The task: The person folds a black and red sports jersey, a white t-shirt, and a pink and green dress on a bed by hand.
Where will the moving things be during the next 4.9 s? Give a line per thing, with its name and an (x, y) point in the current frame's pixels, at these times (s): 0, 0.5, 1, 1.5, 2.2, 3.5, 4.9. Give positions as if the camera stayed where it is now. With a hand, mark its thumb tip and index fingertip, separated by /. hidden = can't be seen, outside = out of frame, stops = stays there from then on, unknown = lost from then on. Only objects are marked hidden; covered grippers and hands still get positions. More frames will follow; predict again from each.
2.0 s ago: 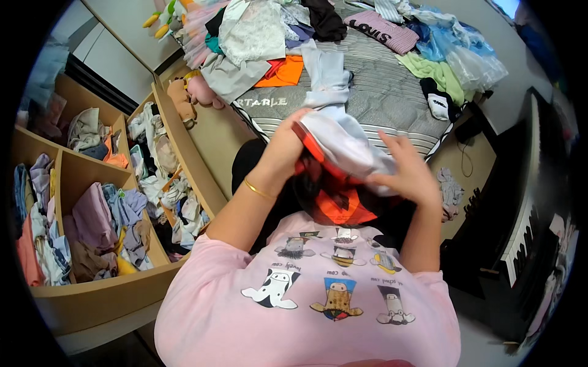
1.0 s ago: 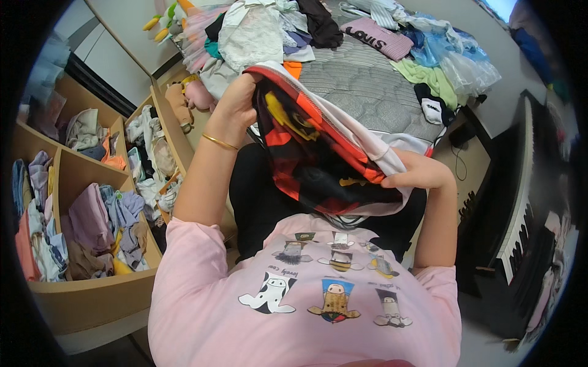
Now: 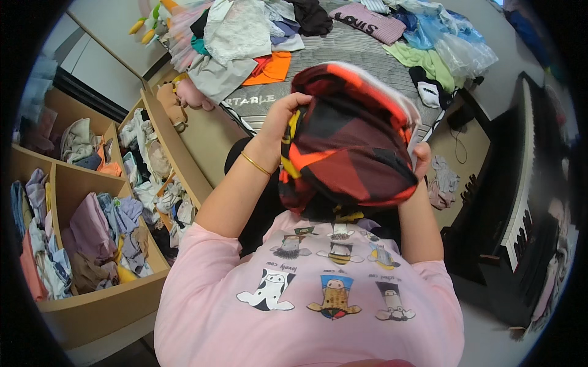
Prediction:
black and red sports jersey: (347, 142) (336, 155) (336, 167) (347, 150) (330, 155) (329, 146) (336, 155)
left hand: (308, 98)/(325, 103) (311, 102)/(332, 105) (352, 149)/(356, 131) (299, 115)/(303, 110) (313, 110)/(330, 109) (285, 98)/(316, 96) (313, 146)/(332, 121)
right hand: (424, 145)/(390, 113) (372, 143)/(368, 133) (348, 168)/(338, 165) (454, 109)/(459, 104) (371, 124)/(379, 89) (350, 140)/(351, 132) (338, 146)/(337, 124)

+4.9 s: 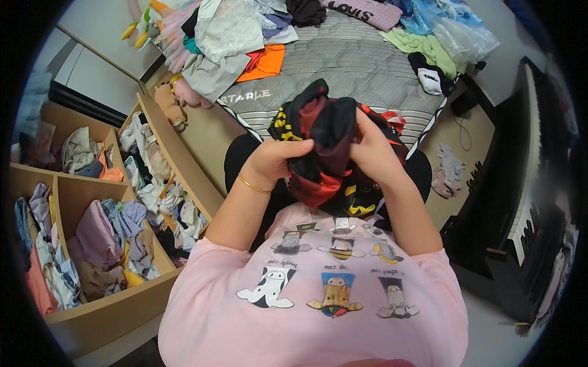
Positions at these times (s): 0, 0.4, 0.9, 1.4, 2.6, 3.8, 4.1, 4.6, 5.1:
black and red sports jersey: (333, 151) (298, 145) (294, 144) (303, 152) (317, 159) (321, 164) (324, 163) (333, 49) outside
left hand: (306, 144)/(326, 116) (226, 106)/(263, 84) (224, 142)/(224, 145) (228, 156)/(229, 132) (254, 102)/(251, 100) (265, 139)/(258, 137) (256, 147)/(256, 140) unknown
right hand: (334, 142)/(332, 118) (368, 107)/(366, 89) (367, 137)/(361, 111) (367, 97)/(368, 92) (399, 106)/(401, 101) (392, 128)/(395, 129) (399, 128)/(397, 119) unknown

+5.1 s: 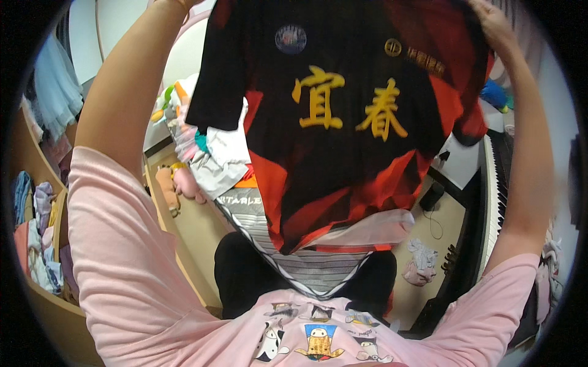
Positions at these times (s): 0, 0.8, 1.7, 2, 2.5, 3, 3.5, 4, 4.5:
black and red sports jersey: (342, 115) (429, 133) (301, 204) (293, 198) (299, 194) (307, 238) (304, 236) (304, 240) (304, 234)
left hand: outside (311, 14)/(316, 17) (278, 271)/(269, 268) (272, 285)/(267, 269) (196, 230)/(196, 220) (239, 235)/(241, 229) (245, 170)/(235, 168) (242, 152)/(241, 154) (238, 139)/(240, 140)
right hand: outside/(463, 7) (407, 70)/(404, 60) (380, 236)/(388, 243) (385, 231)/(389, 235) (414, 208)/(408, 207) (391, 215)/(392, 216) (374, 179)/(381, 177) (395, 175)/(395, 178) (400, 158)/(398, 155)

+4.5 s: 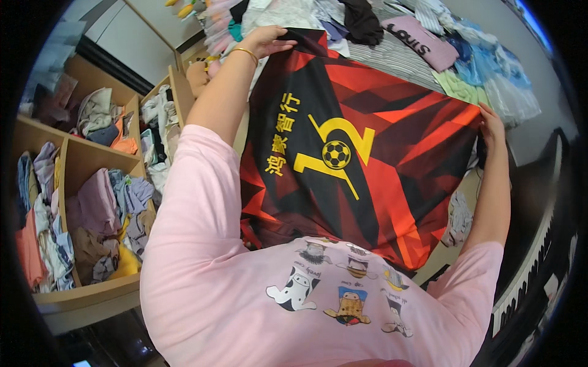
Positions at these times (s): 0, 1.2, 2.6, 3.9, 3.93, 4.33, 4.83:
black and red sports jersey: (354, 156) (349, 179) (354, 141) (356, 145) (356, 144) stops
left hand: (282, 27)/(285, 28) (255, 98)/(249, 98) (267, 70)/(275, 57) (272, 68)/(273, 64) (273, 65)/(272, 63) (297, 103)/(301, 85) (286, 122)/(295, 84)
right hand: (482, 105)/(479, 99) (459, 159)/(467, 151) (466, 124)/(468, 114) (464, 120)/(464, 117) (465, 117)/(464, 114) (445, 144)/(446, 134) (449, 158)/(448, 147)

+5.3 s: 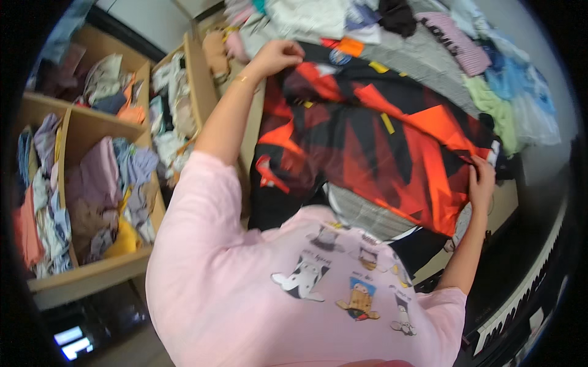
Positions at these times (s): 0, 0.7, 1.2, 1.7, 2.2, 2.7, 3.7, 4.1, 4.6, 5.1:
black and red sports jersey: (367, 138) (390, 143) (392, 116) (396, 121) (384, 111) (390, 116) (386, 112) (389, 113) (396, 115) (390, 113)
left hand: (300, 61)/(300, 58) (267, 167)/(271, 164) (300, 78)/(297, 66) (303, 67)/(304, 61) (291, 63)/(278, 60) (296, 38)/(296, 41) (291, 43)/(289, 45) (360, 91)/(361, 82) (355, 131)/(358, 117) (297, 128)/(304, 116)
right hand: (474, 166)/(475, 158) (445, 233)/(450, 228) (474, 175)/(475, 174) (477, 181)/(478, 182) (482, 158)/(490, 161) (487, 141)/(490, 144) (490, 130)/(502, 127) (442, 133)/(444, 116) (478, 184)/(486, 189) (471, 189)/(472, 195)

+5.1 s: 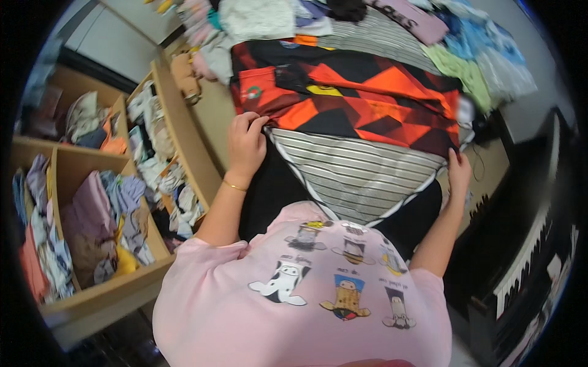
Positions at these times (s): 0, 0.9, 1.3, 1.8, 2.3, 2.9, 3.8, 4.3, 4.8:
black and red sports jersey: (347, 96) (342, 145) (354, 151) (350, 141) (345, 140) (334, 136) (347, 137) (328, 128) (323, 132)
left hand: (260, 133)/(263, 120) (221, 179)/(217, 175) (272, 167)/(281, 153) (274, 131)/(272, 119) (270, 108)/(266, 100) (256, 98)/(258, 88) (313, 148)/(307, 114) (344, 150)/(340, 121) (343, 104)/(330, 95)
right hand: (451, 149)/(453, 155) (464, 191)/(461, 191) (443, 178)/(449, 166) (448, 162)/(451, 158) (452, 157)/(455, 155) (414, 159)/(419, 149) (456, 150)/(449, 152) (417, 114)/(418, 109) (393, 159)/(399, 148)

